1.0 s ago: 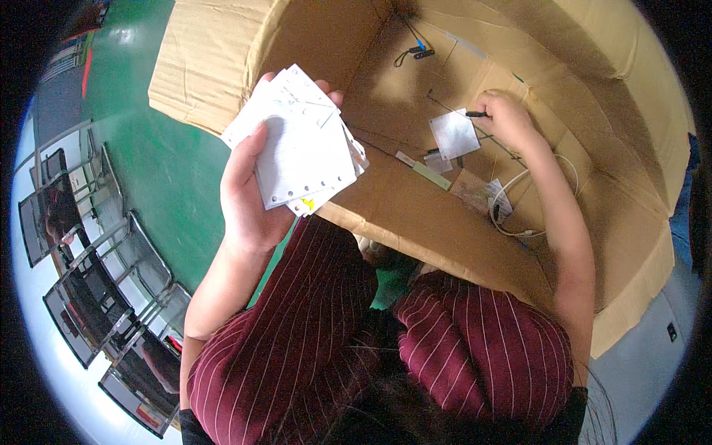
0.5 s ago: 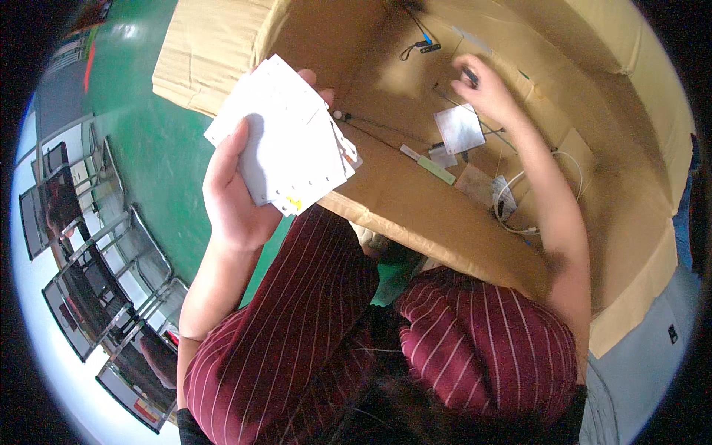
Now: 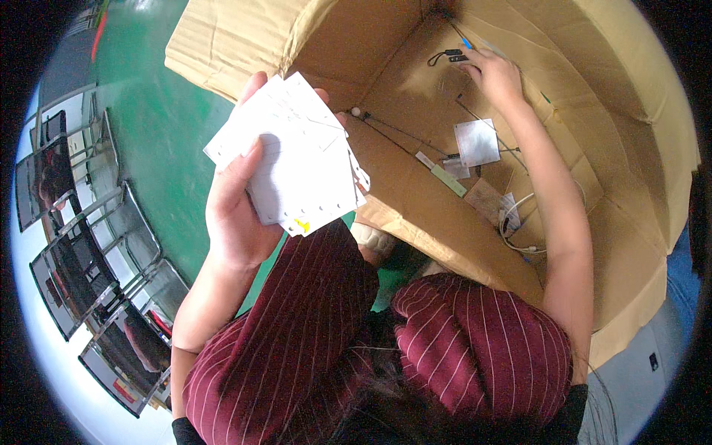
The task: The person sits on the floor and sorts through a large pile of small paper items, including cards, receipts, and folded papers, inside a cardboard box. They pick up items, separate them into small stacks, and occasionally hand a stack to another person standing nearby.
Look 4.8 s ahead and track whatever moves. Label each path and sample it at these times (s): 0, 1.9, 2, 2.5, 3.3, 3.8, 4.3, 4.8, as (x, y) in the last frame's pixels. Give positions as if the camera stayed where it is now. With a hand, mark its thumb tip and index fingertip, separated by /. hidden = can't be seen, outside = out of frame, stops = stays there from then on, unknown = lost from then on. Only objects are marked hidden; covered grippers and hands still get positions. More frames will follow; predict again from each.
stack of white paper cards: (291, 154) (301, 147) (307, 147) (328, 150) (316, 147) (311, 148) (311, 146) (328, 143)
small black device with cord loop: (454, 55) (516, 132) (500, 141) (484, 159) (550, 130) (544, 117) (522, 219) (509, 217)
left hand: (252, 136)/(264, 78) (240, 132)/(292, 75) (248, 134)/(301, 85) (276, 124)/(342, 83) (259, 125)/(320, 84) (274, 125)/(316, 92) (260, 127)/(309, 85) (288, 116)/(331, 78)
right hand: (468, 65)/(464, 54) (510, 112)/(507, 113) (481, 150)/(480, 142) (481, 166)/(490, 163) (531, 127)/(531, 123) (537, 117)/(542, 113) (521, 223)/(527, 222) (501, 218)/(508, 218)

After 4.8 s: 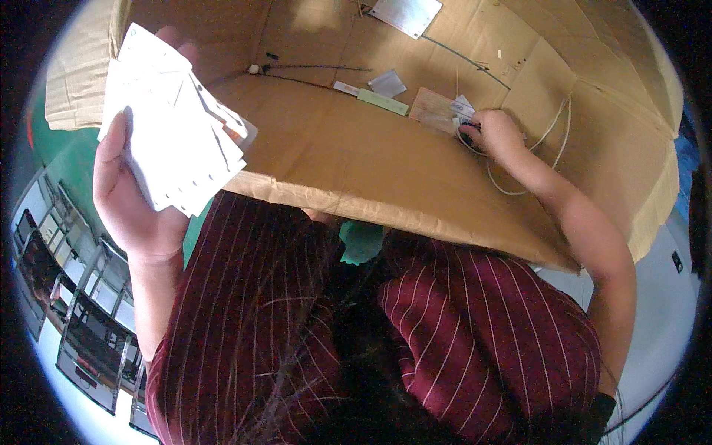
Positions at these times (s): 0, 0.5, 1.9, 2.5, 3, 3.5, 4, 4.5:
stack of white paper cards: (176, 122) (175, 120) (230, 82) (243, 77) (199, 65) (213, 79) hidden hidden
orange-bordered printed card: (432, 110) (432, 110) (273, 6) (253, 87) (191, 80) (212, 91) hidden hidden
small black device with cord loop: (474, 127) (500, 86) hidden outside (393, 10) (398, 63) (571, 137) (634, 193)
small black plastic piece: (467, 138) (506, 99) hidden hidden hidden hidden hidden hidden
left hand: (113, 123)/(157, 54) (115, 123)/(163, 57) (162, 63)/(220, 10) (182, 45)/(242, 7) (167, 32)/outside (170, 64)/(222, 25) unknown
right hand: (465, 130)/(474, 128) (496, 85)/(488, 82) outside outside (264, 98)/(287, 23) (294, 103)/(308, 83) (527, 46)/(518, 68) (663, 135)/(649, 165)

